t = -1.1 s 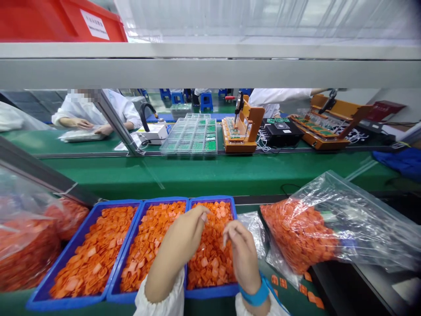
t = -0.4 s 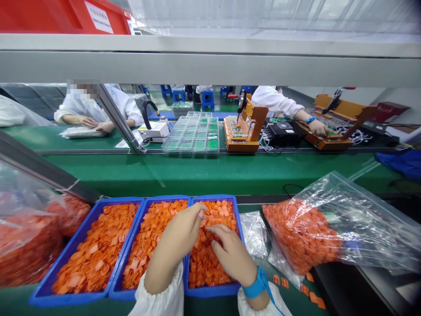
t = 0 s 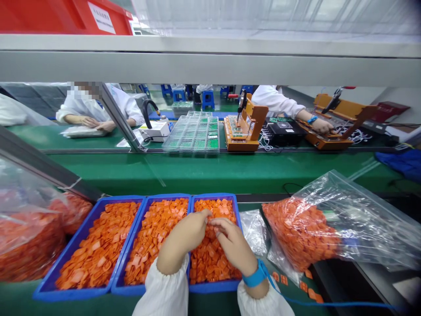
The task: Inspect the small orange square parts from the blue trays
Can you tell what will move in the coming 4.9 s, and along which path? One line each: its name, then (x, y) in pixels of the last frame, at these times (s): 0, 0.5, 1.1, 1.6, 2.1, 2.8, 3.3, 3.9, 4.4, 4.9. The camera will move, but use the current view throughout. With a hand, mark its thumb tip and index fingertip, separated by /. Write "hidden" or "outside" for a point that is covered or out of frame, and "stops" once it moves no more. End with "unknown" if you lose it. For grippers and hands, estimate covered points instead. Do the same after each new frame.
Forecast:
left hand: (205, 219)/(212, 223) (205, 221)/(215, 223) (203, 222)/(216, 217) (206, 225)/(216, 225) (203, 220)/(216, 217) (199, 213)/(212, 211) stops
right hand: (220, 233)/(208, 224) (220, 229)/(214, 221) (224, 219)/(219, 217) (222, 221)/(217, 220) (223, 221)/(220, 220) (211, 244)/(199, 230) (195, 267)/(188, 229) (190, 253)/(191, 228) (186, 257)/(189, 228) (191, 242)/(195, 216)

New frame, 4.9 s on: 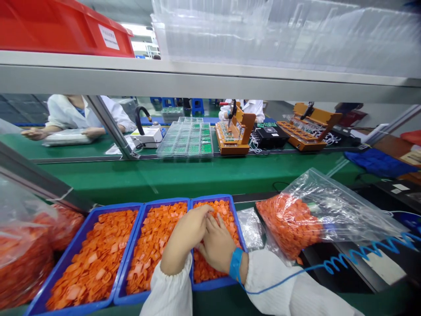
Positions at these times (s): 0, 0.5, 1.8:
right hand: (194, 243)/(196, 218) (199, 232)/(203, 210) (229, 235)/(231, 249)

